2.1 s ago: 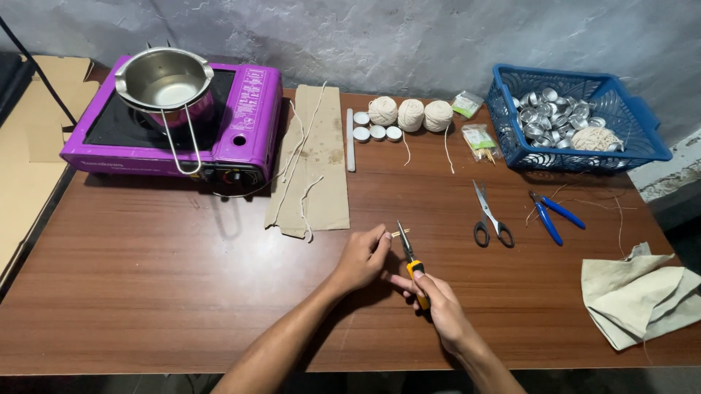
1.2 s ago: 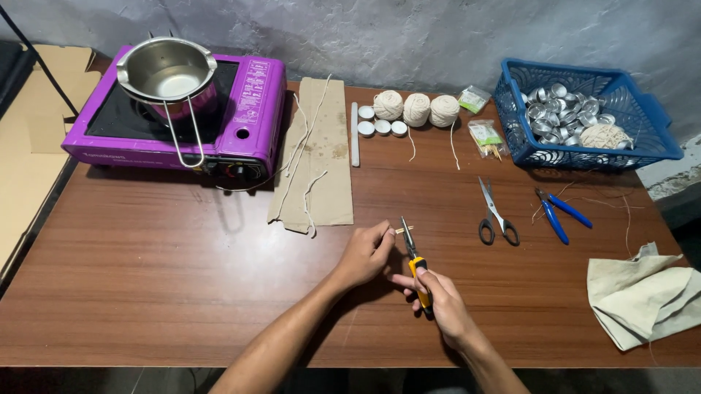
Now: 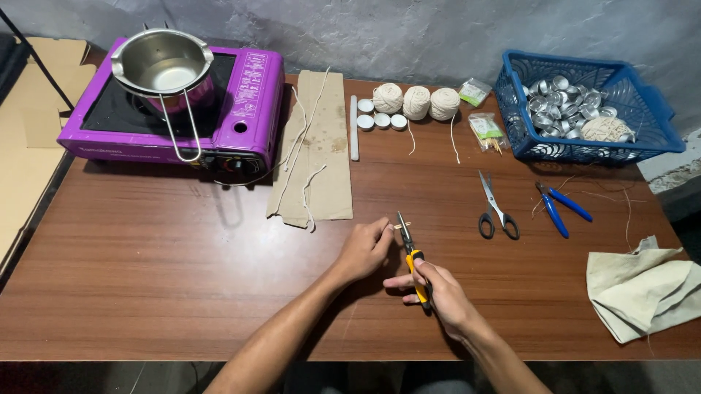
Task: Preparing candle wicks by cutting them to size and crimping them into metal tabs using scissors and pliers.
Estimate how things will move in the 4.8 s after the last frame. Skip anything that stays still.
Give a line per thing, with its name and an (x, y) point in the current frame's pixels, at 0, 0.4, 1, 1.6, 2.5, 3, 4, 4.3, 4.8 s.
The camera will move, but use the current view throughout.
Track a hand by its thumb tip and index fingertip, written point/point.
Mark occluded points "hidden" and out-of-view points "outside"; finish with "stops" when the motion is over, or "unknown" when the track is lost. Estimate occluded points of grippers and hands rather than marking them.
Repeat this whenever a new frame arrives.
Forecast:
yellow and black needle-nose pliers: (413, 254) (412, 251) (442, 230) (454, 237) (447, 245) stops
small tan wick piece: (400, 225) (400, 228) (395, 218) (401, 233) (405, 241) (406, 242) (410, 244) stops
left hand: (392, 226)/(384, 244) (392, 227)/(385, 245) (383, 219)/(377, 236) (391, 232)/(382, 246) (395, 237)/(384, 252) (395, 237)/(387, 251) (397, 242)/(401, 249) (399, 242)/(396, 252) (398, 242)/(395, 252)
right hand: (416, 258)/(423, 284) (415, 256)/(416, 281) (448, 236)/(452, 267) (445, 255)/(460, 250) (443, 260)/(456, 259) stops

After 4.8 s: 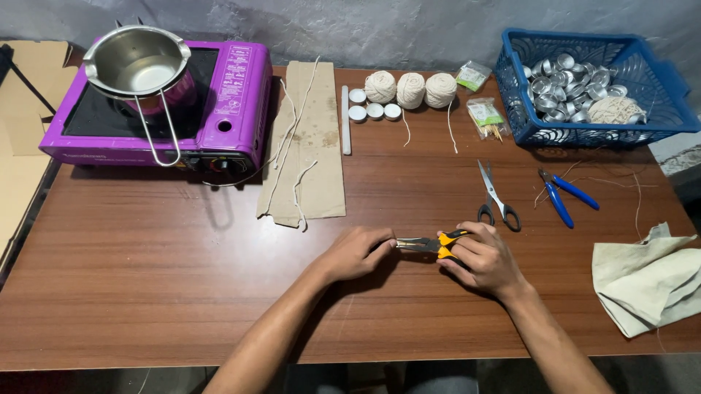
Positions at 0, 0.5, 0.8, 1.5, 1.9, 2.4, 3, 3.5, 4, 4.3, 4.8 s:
yellow and black needle-nose pliers: (441, 245) (459, 230) (466, 211) (470, 204) stops
small tan wick piece: (403, 244) (398, 237) (398, 233) (397, 230) stops
left hand: (390, 241)/(387, 251) (387, 238)/(380, 252) (386, 233)/(378, 248) (387, 232)/(383, 247) (384, 232)/(380, 245) (386, 230)/(380, 243) stops
right hand: (438, 259)/(456, 259) (453, 247)/(469, 249) (461, 224)/(472, 230) (455, 217)/(473, 221) (446, 217)/(459, 212) (404, 229)/(401, 232) stops

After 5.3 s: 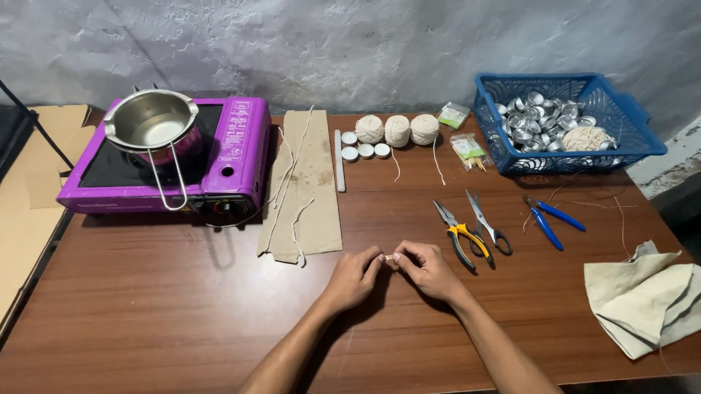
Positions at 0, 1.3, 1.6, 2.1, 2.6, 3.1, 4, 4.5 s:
yellow and black needle-nose pliers: (457, 229) (456, 228) (459, 213) (454, 226) (441, 250) (436, 256) (433, 261) (434, 263)
right hand: (391, 255)/(393, 264) (453, 242)/(467, 237) (461, 225)/(469, 231) (445, 242)/(449, 242) (434, 265)/(448, 259) (429, 270)/(442, 263) (427, 275)/(443, 269) (427, 276)/(444, 269)

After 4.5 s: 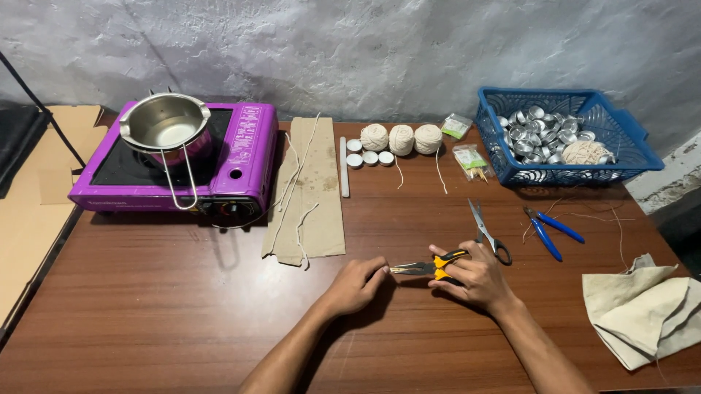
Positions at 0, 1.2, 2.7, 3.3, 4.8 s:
yellow and black needle-nose pliers: (437, 268) (438, 266) (424, 255) (412, 264) (415, 285)
small tan wick piece: (398, 269) (399, 270) (375, 234) (378, 237) (394, 253)
left hand: (385, 269)/(381, 279) (386, 270)/(383, 278) (364, 242)/(368, 255) (369, 247)/(373, 257) (384, 256)/(393, 271)
right hand: (430, 281)/(446, 274) (432, 278)/(449, 275) (427, 267)/(415, 254) (420, 272)/(393, 274) (415, 301)/(411, 297)

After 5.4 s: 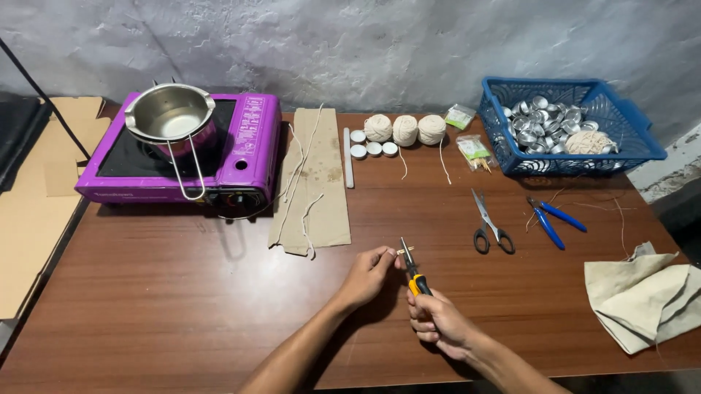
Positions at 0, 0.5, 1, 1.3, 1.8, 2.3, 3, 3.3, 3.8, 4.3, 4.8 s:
yellow and black needle-nose pliers: (416, 281) (414, 284) (413, 283) (417, 286) (417, 286) (428, 280) (456, 228) (444, 230) stops
black-handled scissors: (486, 220) (486, 220) (486, 220) (486, 220) (486, 220) (486, 220) (486, 220) (489, 204) stops
left hand: (393, 250)/(398, 269) (394, 251)/(395, 270) (392, 250)/(393, 269) (389, 250)/(384, 268) (389, 250)/(385, 268) (390, 250)/(383, 268) (393, 261)/(390, 267) (393, 263)/(389, 269) (393, 267)/(394, 267) stops
right hand: (412, 306)/(414, 302) (412, 308)/(396, 305) (411, 313)/(402, 304) (419, 314)/(396, 303) (416, 311)/(398, 301) (429, 307)/(411, 294) (449, 240)/(460, 223) (440, 241)/(448, 224) (410, 254)/(405, 247) stops

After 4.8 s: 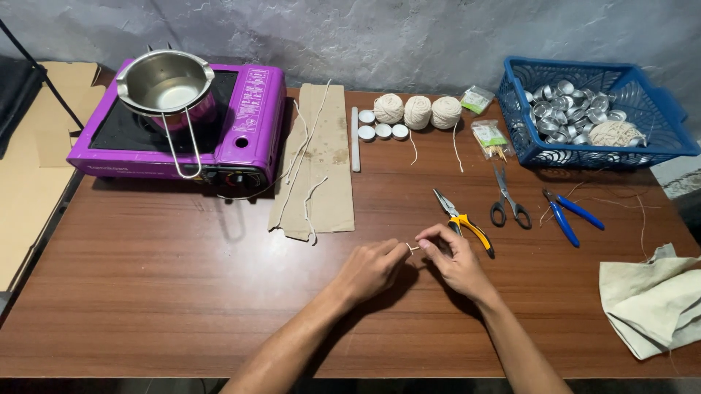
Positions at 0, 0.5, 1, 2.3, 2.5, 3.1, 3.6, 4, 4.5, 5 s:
right hand: (419, 245)/(413, 239) (420, 251)/(415, 245) (418, 250)/(414, 247) (420, 249)/(418, 251) (419, 251)/(415, 247) (414, 249)/(416, 248) (414, 250)/(412, 249) (416, 253)/(414, 246) (453, 232)/(462, 226) (464, 242)/(473, 236)

